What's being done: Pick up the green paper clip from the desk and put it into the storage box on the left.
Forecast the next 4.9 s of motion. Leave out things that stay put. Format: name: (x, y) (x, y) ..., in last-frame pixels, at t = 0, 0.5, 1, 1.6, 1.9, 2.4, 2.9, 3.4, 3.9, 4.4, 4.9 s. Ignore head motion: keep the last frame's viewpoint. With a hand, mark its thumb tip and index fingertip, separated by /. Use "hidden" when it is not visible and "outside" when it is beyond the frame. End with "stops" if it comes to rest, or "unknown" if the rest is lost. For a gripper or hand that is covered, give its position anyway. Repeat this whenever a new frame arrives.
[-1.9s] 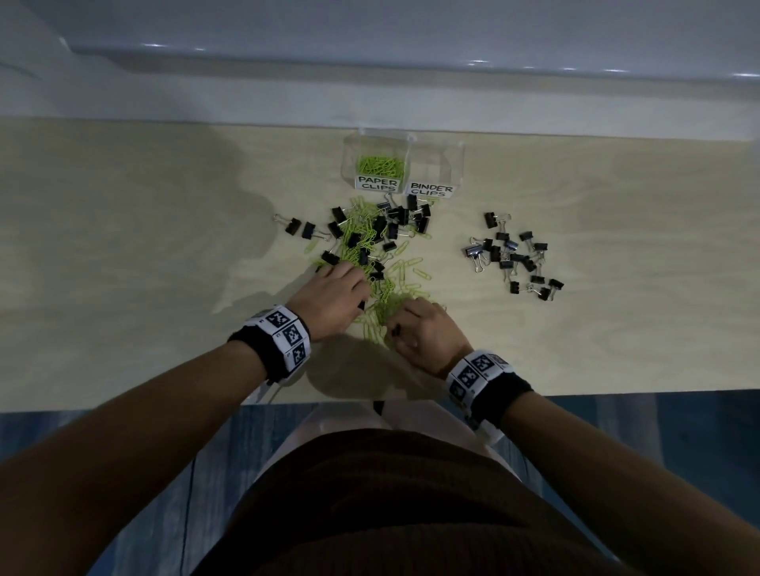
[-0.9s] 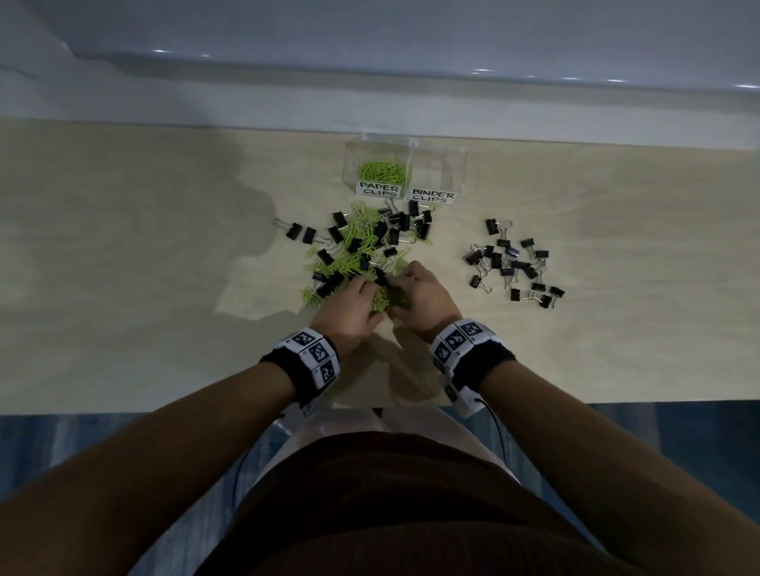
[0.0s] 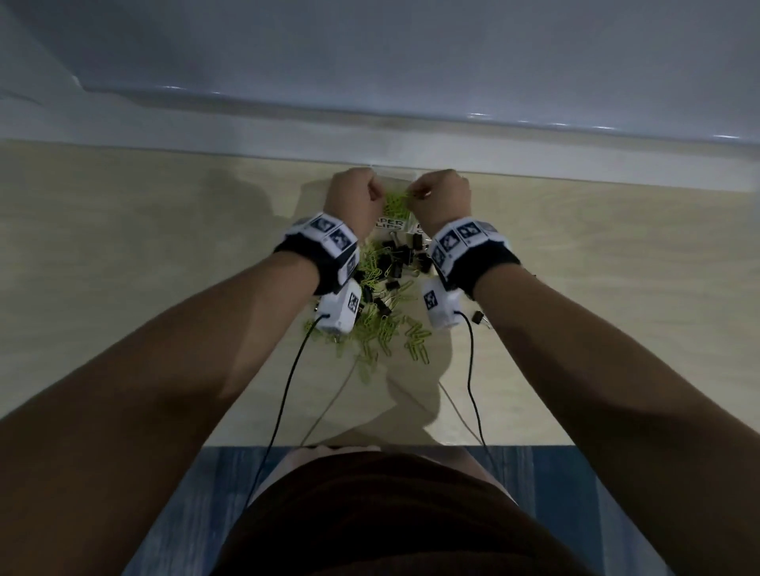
bunch of green paper clips: hidden (382, 327) (389, 329) (383, 325) (391, 253) hidden hidden hidden hidden hidden hidden
black binder clip: hidden hidden hidden hidden hidden hidden (334, 308) (302, 292) (266, 276) stops
black binder clip: hidden hidden hidden hidden hidden hidden hidden (319, 317) (319, 318) (299, 305) (281, 289)
black binder clip: hidden hidden hidden hidden hidden hidden hidden (328, 331) (328, 329) (317, 320) (317, 317)
black binder clip: hidden hidden hidden hidden hidden hidden hidden (384, 308) (378, 302) (417, 287) (456, 273)
left hand: (379, 196)/(383, 196) (389, 276)/(389, 270) (385, 342)/(378, 308) (382, 325)/(383, 318) (392, 257)/(388, 253) (375, 233)/(376, 228) (344, 315)/(341, 293) (297, 282)/(301, 266) (329, 338)/(330, 308) (301, 313)/(298, 303) (324, 320)/(316, 312)
right hand: (413, 198)/(405, 195) (427, 291)/(422, 281) (400, 348)/(400, 310) (428, 332)/(424, 332) (431, 257)/(433, 260) (413, 231)/(405, 234) (398, 311)/(393, 308) (482, 286)/(486, 280) (370, 307)/(377, 289) (441, 284)/(447, 290) (399, 310)/(391, 297)

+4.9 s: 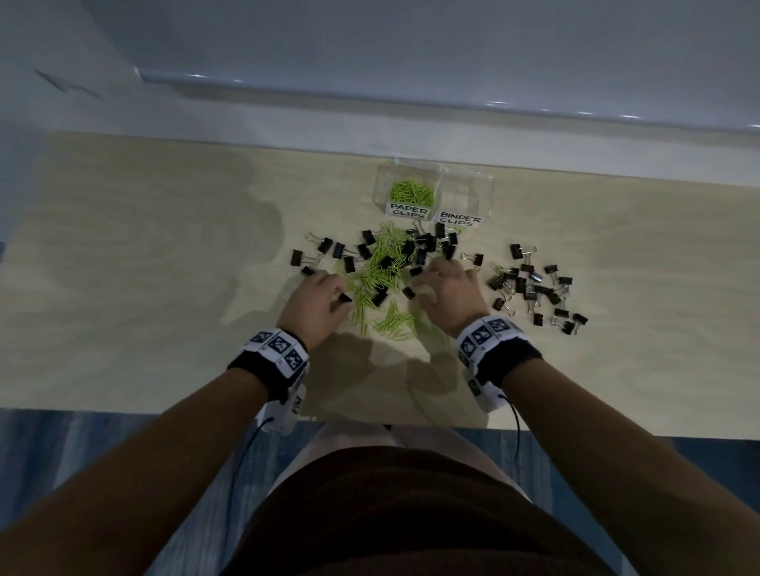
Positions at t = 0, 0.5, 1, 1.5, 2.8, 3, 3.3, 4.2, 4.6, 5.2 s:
bunch of green paper clips: (394, 321) (394, 321) (394, 321) (405, 309) (409, 316) (412, 316) (417, 312) (432, 178) hidden hidden
black binder clip: (343, 298) (308, 280) (296, 278) stops
black binder clip: (408, 292) (446, 279) (480, 288) stops
black binder clip: (379, 298) (379, 298) (379, 298) (395, 291) (400, 292) (400, 292) (400, 292) (400, 292) (400, 292) (420, 297)
black binder clip: hidden hidden hidden hidden hidden hidden hidden hidden (360, 286) (334, 263)
left hand: (350, 301)/(342, 294) (312, 289)/(310, 277) (373, 340)/(351, 299) (392, 311)/(388, 309) (367, 304)/(366, 265) (375, 309)/(372, 273) (376, 306)/(372, 292) (412, 176)/(408, 173) (384, 236)/(389, 231) (359, 292)/(365, 276)
right hand: (422, 293)/(414, 281) (442, 284)/(448, 275) (410, 347)/(430, 305) (420, 317)/(411, 309) (419, 329)/(439, 284) (413, 336)/(420, 301) (418, 323)/(412, 309) (436, 187)/(439, 175) (419, 253)/(403, 250) (423, 305)/(415, 291)

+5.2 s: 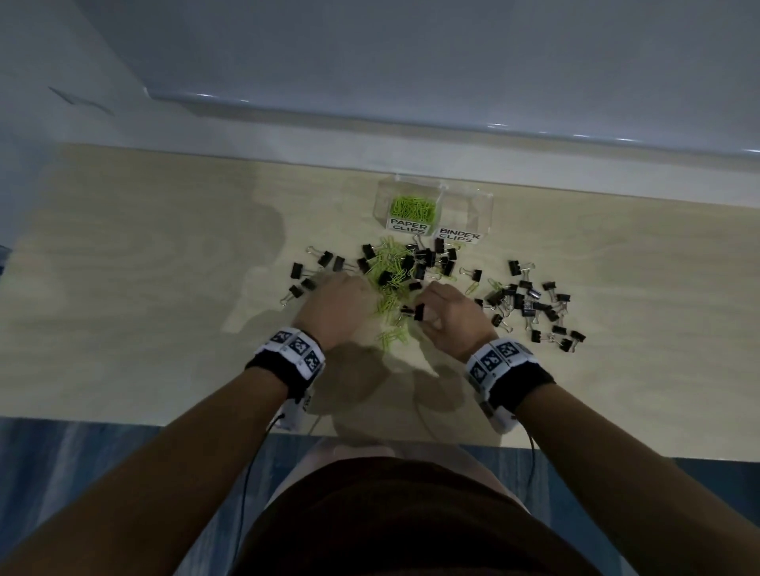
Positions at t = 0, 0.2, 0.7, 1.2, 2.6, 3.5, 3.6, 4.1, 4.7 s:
bunch of green paper clips: hidden hidden hidden (397, 328) (396, 322) (422, 193) (421, 203) hidden hidden
black binder clip: (418, 312) (475, 303) (489, 315) (489, 315) (489, 315) hidden hidden hidden hidden
black binder clip: (334, 277) (326, 269) (298, 242) stops
black binder clip: hidden (386, 278) (392, 279) (351, 279) (326, 286) stops
black binder clip: hidden (407, 310) (405, 313) (419, 320) (478, 320) stops
left hand: (358, 306)/(364, 290) (330, 274)/(331, 261) (384, 286)/(397, 267) (359, 287)/(364, 263) (391, 327)/(393, 311) (409, 180)/(410, 192) (412, 184)/(416, 189) (369, 286)/(397, 266) (399, 342)/(375, 282)
right hand: (421, 320)/(413, 306) (473, 313)/(476, 299) (407, 325)/(399, 315) (439, 326)/(428, 318) (408, 330)/(399, 314) (430, 200)/(422, 185) (434, 207)/(426, 189) (390, 338)/(386, 330) (406, 358)/(429, 310)

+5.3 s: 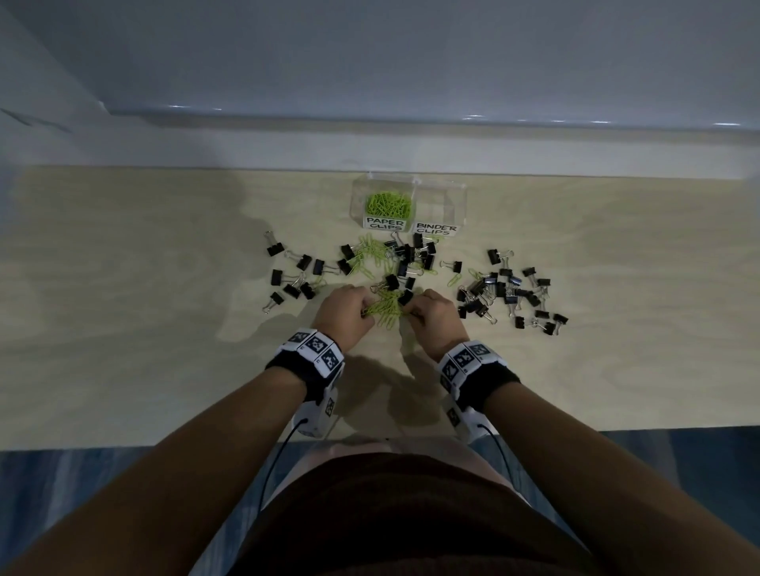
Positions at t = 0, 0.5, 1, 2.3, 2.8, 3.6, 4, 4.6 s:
bunch of green paper clips: (386, 309) (419, 285) (392, 199) hidden hidden hidden hidden hidden
bunch of green paper clips: hidden hidden hidden (358, 318) (358, 318) (382, 318) (389, 319) (392, 197)
left hand: (371, 316)/(371, 304) (368, 290)/(375, 282) (375, 205)/(379, 191) (313, 299)/(303, 287) (322, 307)/(313, 289) (372, 334)/(369, 299) (373, 320)/(373, 313) (379, 196)/(380, 199)
right hand: (413, 319)/(405, 315) (426, 287)/(423, 285) (405, 203)/(398, 190) (384, 278)/(378, 267) (385, 303)/(374, 290) (385, 338)/(397, 315) (402, 327)/(396, 319) (402, 194)/(399, 192)

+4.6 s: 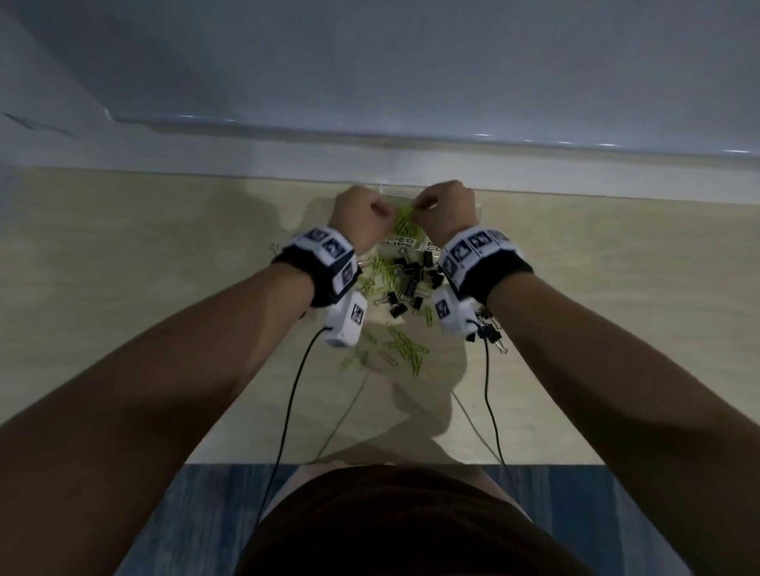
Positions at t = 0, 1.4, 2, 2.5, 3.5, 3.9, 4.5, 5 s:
left hand: (391, 214)/(392, 217) (335, 291)/(337, 262) (334, 259)/(336, 241) (377, 307)/(389, 282) (378, 316)/(394, 298) (389, 287)/(407, 272) (377, 290)/(400, 267) (384, 320)/(405, 304)
right hand: (415, 213)/(411, 211) (405, 314)/(395, 300) (438, 306)/(432, 301) (419, 325)/(419, 322) (411, 360)/(392, 345) (437, 311)/(428, 303) (440, 316)/(431, 312) (466, 308)/(453, 299)

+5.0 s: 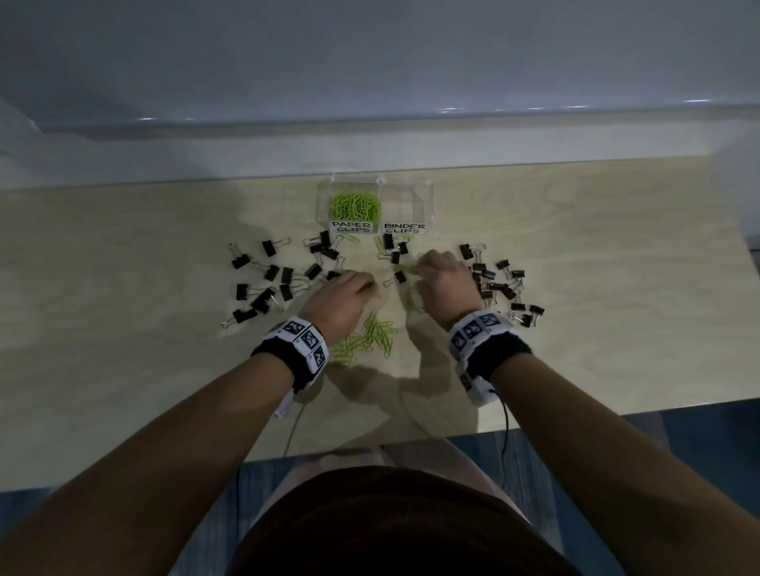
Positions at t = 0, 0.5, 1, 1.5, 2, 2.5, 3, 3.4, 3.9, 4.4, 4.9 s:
left hand: (350, 306)/(370, 288) (354, 267)/(369, 235) (358, 313)/(371, 289) (382, 276)/(400, 246) (360, 275)/(364, 249) (419, 280)/(449, 264) (420, 273)/(417, 266) (406, 256)/(401, 252) (402, 297)/(426, 279) (350, 342)/(326, 291) (361, 338)/(359, 319)
right hand: (428, 284)/(415, 277) (396, 290)/(400, 292) (448, 273)/(447, 267) (391, 317)/(393, 291) (406, 269)/(402, 245) (443, 310)/(432, 295) (473, 297)/(469, 294) (433, 308)/(428, 305) (443, 299)/(443, 283) (397, 343)/(406, 293) (387, 332)/(382, 323)

